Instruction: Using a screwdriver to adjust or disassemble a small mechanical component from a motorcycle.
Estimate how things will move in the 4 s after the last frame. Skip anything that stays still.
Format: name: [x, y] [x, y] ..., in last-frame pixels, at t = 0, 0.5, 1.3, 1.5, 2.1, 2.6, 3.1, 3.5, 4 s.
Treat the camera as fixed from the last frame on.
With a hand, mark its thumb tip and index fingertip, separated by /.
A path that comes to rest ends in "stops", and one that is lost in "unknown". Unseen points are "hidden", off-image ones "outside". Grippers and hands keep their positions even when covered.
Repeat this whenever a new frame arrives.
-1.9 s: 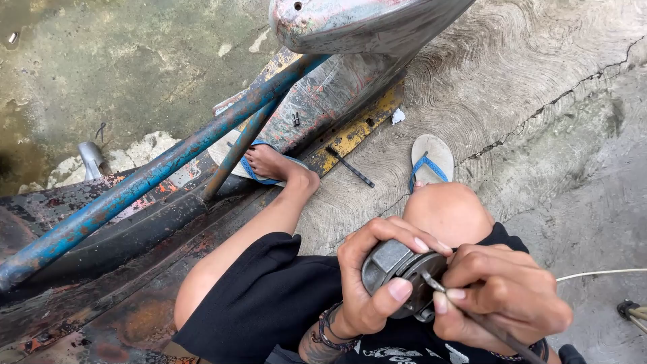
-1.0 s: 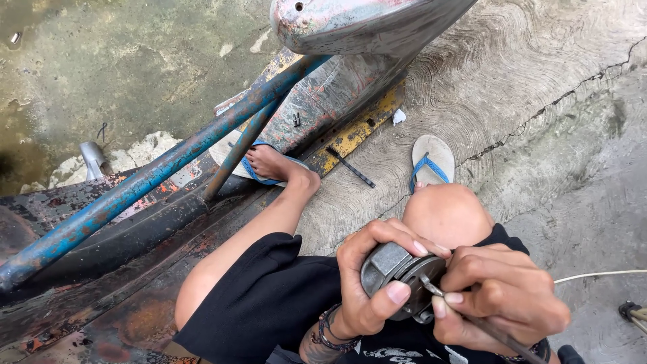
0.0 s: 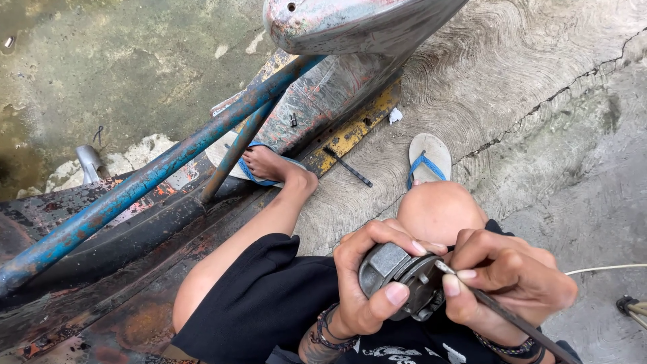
screwdriver: [508, 314] [504, 318] [497, 314] [499, 317] [496, 317] [503, 318] [495, 316] [486, 328] [476, 330]
left hand: [406, 286]/[420, 252] [393, 282]/[413, 251] [399, 282]/[414, 252] [402, 288]/[416, 257] [402, 291]/[416, 259] [402, 294]/[415, 260] [394, 286]/[406, 254] [367, 277]/[411, 234] [351, 267]/[348, 253]
right hand: [444, 276]/[486, 291] [442, 288]/[466, 283] [436, 281]/[465, 288] [438, 284]/[466, 290] [436, 281]/[467, 291] [455, 282]/[487, 289] [436, 279]/[466, 287] [447, 296]/[477, 297] [446, 300]/[470, 303]

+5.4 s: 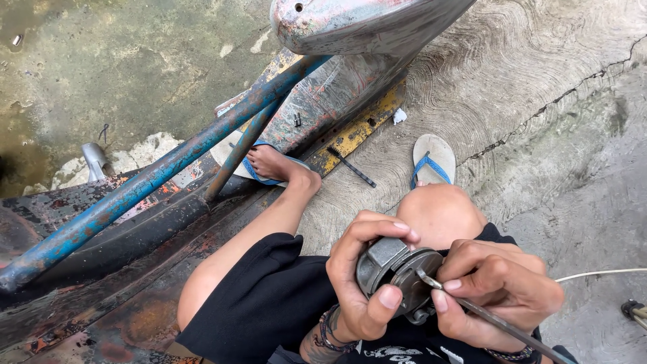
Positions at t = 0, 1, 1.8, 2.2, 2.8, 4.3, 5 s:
screwdriver: [493, 318] [504, 323] [510, 321] [507, 321] [505, 320] [511, 319] [505, 322]
left hand: [394, 289]/[406, 234] [395, 282]/[407, 249] [401, 288]/[408, 253] stops
right hand: [432, 291]/[464, 293] [429, 298]/[463, 300] [441, 287]/[477, 297] [441, 287]/[477, 295] [439, 284]/[476, 296] [444, 277]/[479, 291] [440, 285]/[477, 296]

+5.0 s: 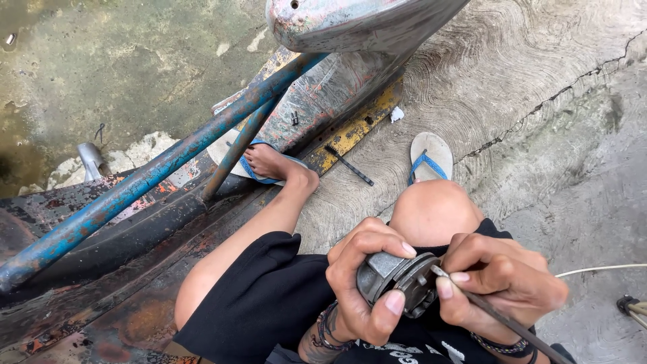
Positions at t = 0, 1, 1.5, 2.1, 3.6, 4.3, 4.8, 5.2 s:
round grey metal motorcycle component: [399, 282] [391, 278] [393, 276] [391, 273] [389, 269] stops
screwdriver: [501, 317] [484, 316] [480, 318] [480, 322] [471, 318] stops
left hand: [400, 291]/[406, 252] [386, 284]/[393, 245] [390, 281]/[394, 244] [385, 279]/[394, 240] stops
right hand: [437, 281]/[474, 292] [424, 282]/[454, 288] [421, 285]/[452, 292] [419, 290]/[446, 291] [414, 286]/[442, 291] stops

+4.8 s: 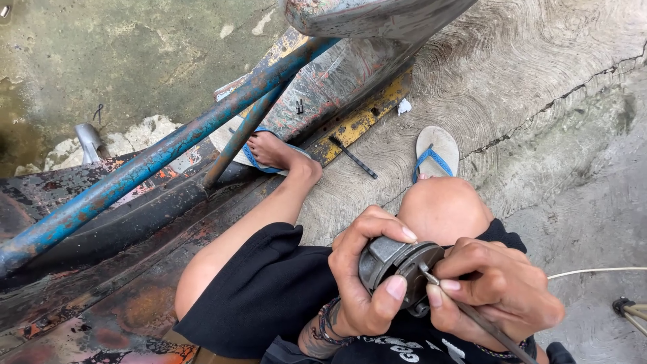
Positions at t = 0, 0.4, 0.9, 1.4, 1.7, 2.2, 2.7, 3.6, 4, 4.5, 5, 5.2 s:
right hand: [424, 286]/[460, 294] [423, 289]/[458, 294] [429, 283]/[463, 292] [425, 290]/[459, 294] [426, 287]/[459, 294] [428, 284]/[465, 292] [432, 298]/[459, 295] [432, 302]/[462, 303] [428, 300]/[461, 302] [426, 302]/[459, 303] [426, 300]/[459, 302] [427, 303]/[461, 307]

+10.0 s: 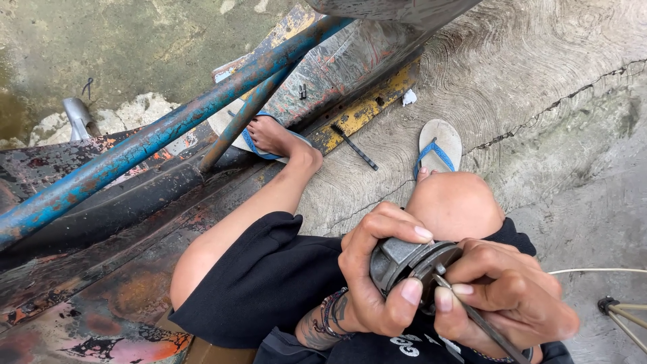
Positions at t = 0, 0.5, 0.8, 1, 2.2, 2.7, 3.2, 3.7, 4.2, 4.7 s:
screwdriver: [483, 323] [484, 325] [479, 326] [546, 329] [501, 318] [508, 320] [504, 317] stops
left hand: [416, 280]/[420, 237] [416, 282]/[422, 238] [406, 276]/[417, 235] [380, 259]/[400, 220] [403, 278]/[414, 235] [418, 285]/[430, 245] [424, 278]/[436, 246] stops
right hand: [436, 295]/[476, 300] [434, 297]/[473, 304] [434, 299]/[471, 306] [493, 297]/[520, 301] [453, 294]/[485, 284] [454, 290]/[487, 294] [447, 288]/[481, 293] [449, 293]/[483, 295] stops

